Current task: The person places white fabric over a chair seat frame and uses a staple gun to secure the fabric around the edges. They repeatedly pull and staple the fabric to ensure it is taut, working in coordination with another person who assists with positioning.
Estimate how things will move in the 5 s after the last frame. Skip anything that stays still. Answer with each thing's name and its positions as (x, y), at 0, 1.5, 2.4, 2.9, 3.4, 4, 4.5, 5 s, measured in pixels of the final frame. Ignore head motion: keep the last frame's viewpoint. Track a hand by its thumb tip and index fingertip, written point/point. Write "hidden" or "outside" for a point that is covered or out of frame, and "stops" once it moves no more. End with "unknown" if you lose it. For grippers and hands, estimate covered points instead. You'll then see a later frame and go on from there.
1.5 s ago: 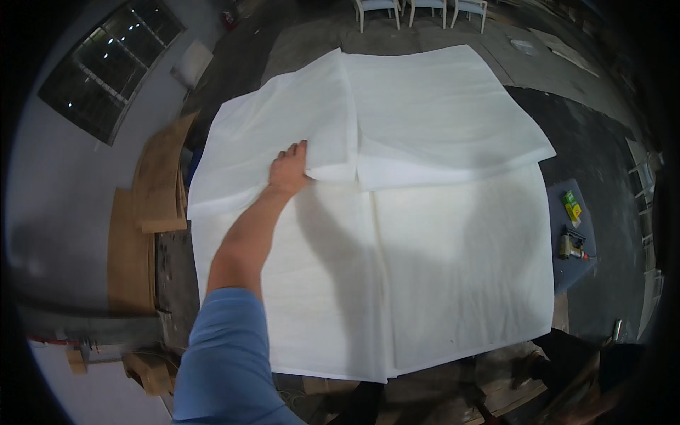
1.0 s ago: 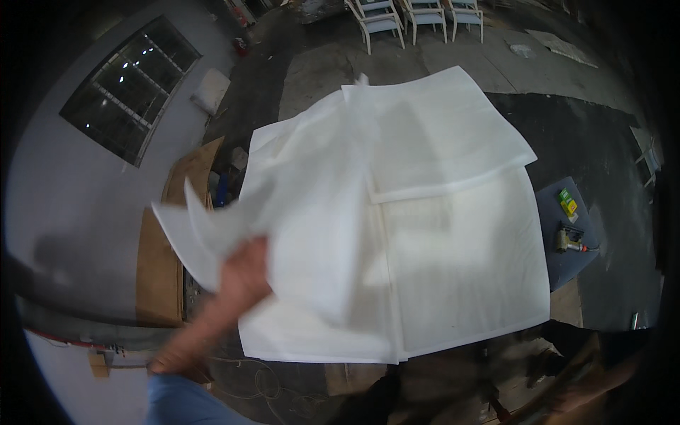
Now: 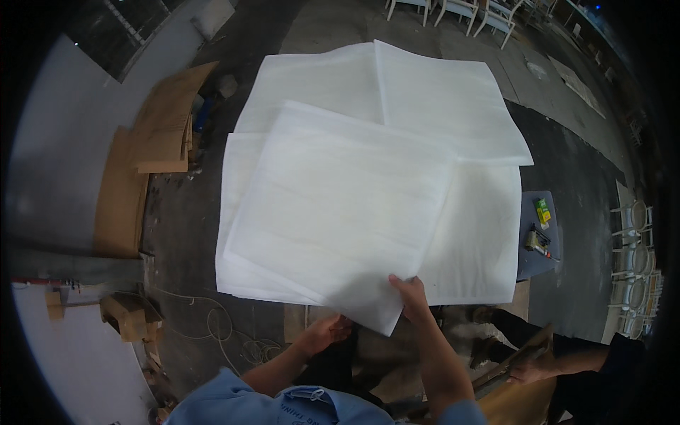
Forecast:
plywood chair seat with white padding: (340, 210) (370, 88) (545, 335) (521, 394) (510, 424) outside outside outside
left hand: (337, 309)/(350, 314) (391, 282)/(407, 274) (401, 323)/(436, 320) (445, 365)/(459, 357) (473, 404)/(476, 394) outside outside outside
right hand: (392, 276)/(397, 270) (453, 44)/(445, 12) (599, 360)/(605, 346) outside/(545, 420) outside unknown

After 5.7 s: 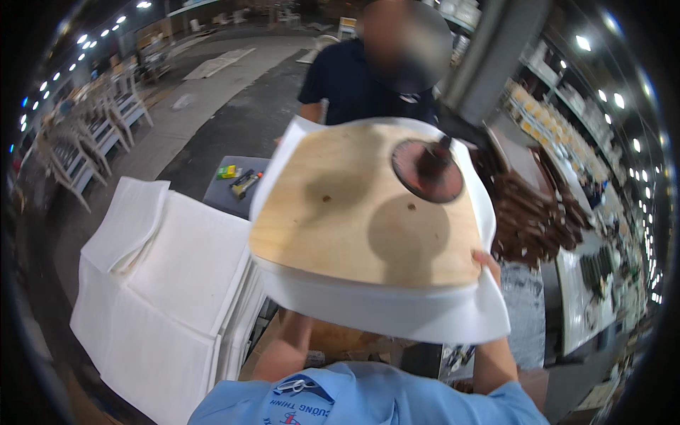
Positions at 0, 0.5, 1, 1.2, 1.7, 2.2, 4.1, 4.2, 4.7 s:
plywood chair seat with white padding: (367, 210) (410, 213) (378, 244) (372, 254) (379, 254) (380, 260) (371, 261) stops
left hand: (306, 257)/(330, 249) (246, 212)/(274, 195) (280, 284)/(289, 278) (287, 295)/(292, 290) (304, 305)/(297, 297) (298, 305)/(292, 302) (286, 341)/(296, 341) (263, 323)/(271, 320) (279, 287)/(279, 282)
right hand: (478, 254)/(459, 242) (492, 231)/(473, 232) (444, 283)/(440, 272) (439, 286)/(437, 273) (439, 284)/(439, 280) (450, 289)/(450, 288) (430, 345)/(426, 352) (461, 328)/(460, 335) (458, 266)/(454, 268)

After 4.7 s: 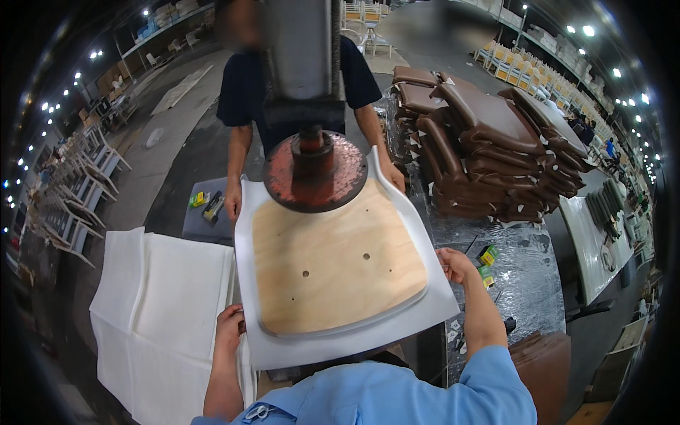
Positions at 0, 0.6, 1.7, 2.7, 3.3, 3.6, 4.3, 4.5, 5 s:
brown leather seat cover with tan backing: hidden (425, 254) (416, 241) (415, 246) (242, 279) (241, 277) (417, 246) (415, 245) (426, 248)
left hand: (246, 308)/(246, 303) (247, 306)/(250, 307) (253, 294)/(256, 303) (248, 293)/(252, 304) (249, 291)/(251, 304) (244, 290)/(248, 297) (240, 285)/(247, 291) (238, 287)/(247, 293) (243, 294)/(250, 294)
right hand: (435, 248)/(432, 250) (423, 264)/(423, 267) (416, 259)/(420, 261) (415, 253)/(418, 261) (417, 251)/(420, 263) (417, 253)/(415, 263) (416, 254)/(415, 265) (416, 253)/(411, 264) (422, 254)/(418, 263)

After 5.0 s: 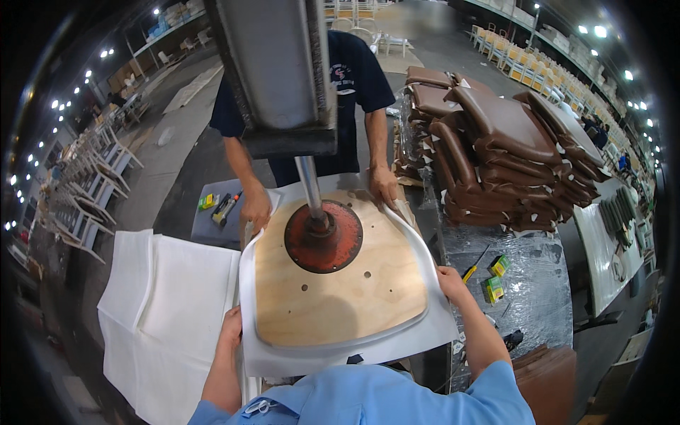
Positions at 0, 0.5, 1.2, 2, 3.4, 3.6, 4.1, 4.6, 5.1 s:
brown leather seat cover with tan backing: (433, 260) (244, 239) (249, 298) (345, 350) (345, 350) (342, 349) (341, 348) stops
left hand: (248, 302)/(255, 303) (249, 306)/(256, 306) (248, 304)/(255, 305) (289, 276)/(288, 279) (258, 376)/(266, 379) (292, 355)/(305, 356) (309, 347)/(318, 349) (304, 341)/(321, 359) (304, 338)/(316, 358)
right hand: (430, 266)/(426, 275) (431, 270)/(427, 274) (425, 269)/(420, 279) (398, 261)/(394, 255) (412, 349)/(409, 352) (363, 347)/(355, 351) (348, 332)/(341, 353) (348, 339)/(347, 357) (360, 338)/(357, 355)

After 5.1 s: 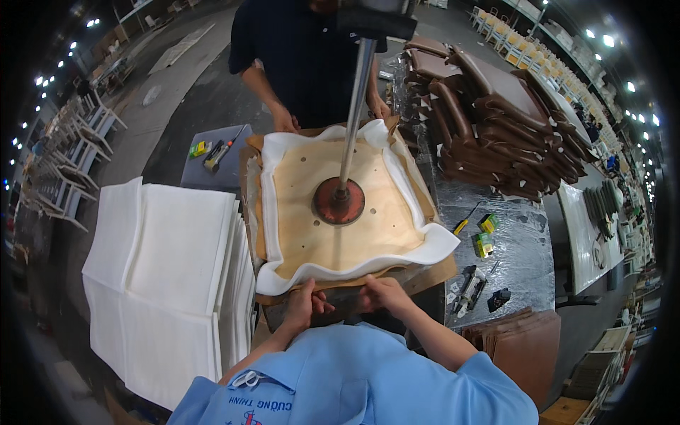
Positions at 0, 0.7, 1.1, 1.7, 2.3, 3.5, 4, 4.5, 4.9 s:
brown leather seat cover with tan backing: (342, 284) (368, 284) (378, 281) (376, 272) (364, 278) (338, 285) (391, 261) (389, 263) (395, 260)
gray pneumatic staple gun: (469, 291) (469, 291) (469, 291) (469, 291) (483, 280) (448, 296) (430, 273) (414, 242) (410, 243)
left hand: (310, 275)/(322, 297) (360, 271)/(385, 285) (363, 275)/(381, 292) (363, 267)/(378, 282) (333, 273)/(349, 289) (392, 277)/(387, 268) (392, 258)/(386, 254) (391, 252)/(383, 251) (394, 262)/(386, 249)
right hand: (369, 274)/(364, 293) (393, 253)/(390, 281) (396, 261)/(404, 286) (440, 280)/(431, 295) (464, 288)/(469, 288) (428, 307)/(434, 296) (415, 287)/(421, 276) (408, 255)/(413, 258) (404, 255)/(410, 257)

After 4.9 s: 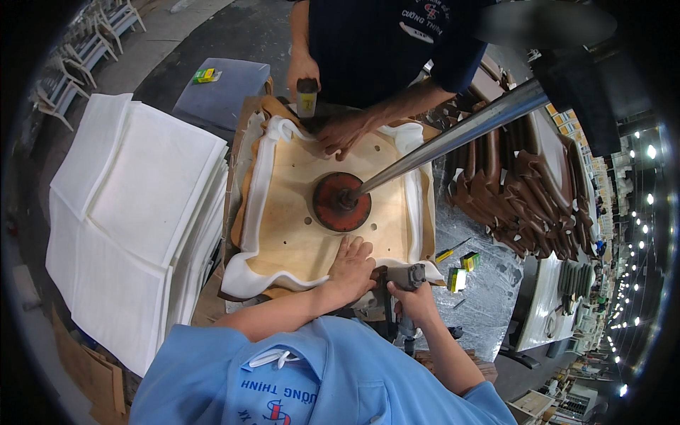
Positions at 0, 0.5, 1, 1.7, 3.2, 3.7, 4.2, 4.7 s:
brown leather seat cover with tan backing: (374, 278) (375, 281) (376, 280) (370, 275) (294, 291) (311, 290) (323, 277) (324, 280)
gray pneumatic staple gun: (403, 285) (404, 285) (403, 279) (401, 287) (364, 316) (338, 297) (341, 293) (341, 291)
left hand: (373, 283)/(370, 266) (377, 274)/(370, 267) (377, 270)/(372, 266) (372, 258)/(366, 251) (318, 278)/(315, 273) (324, 279)/(320, 271) (318, 282)/(316, 274) (322, 277)/(317, 273)
right hand: (388, 283)/(392, 286) (389, 286)/(393, 287) (389, 279)/(393, 283) (385, 290)/(389, 286) (350, 313)/(354, 313) (325, 298)/(330, 300) (328, 291)/(331, 299) (329, 292)/(332, 292)

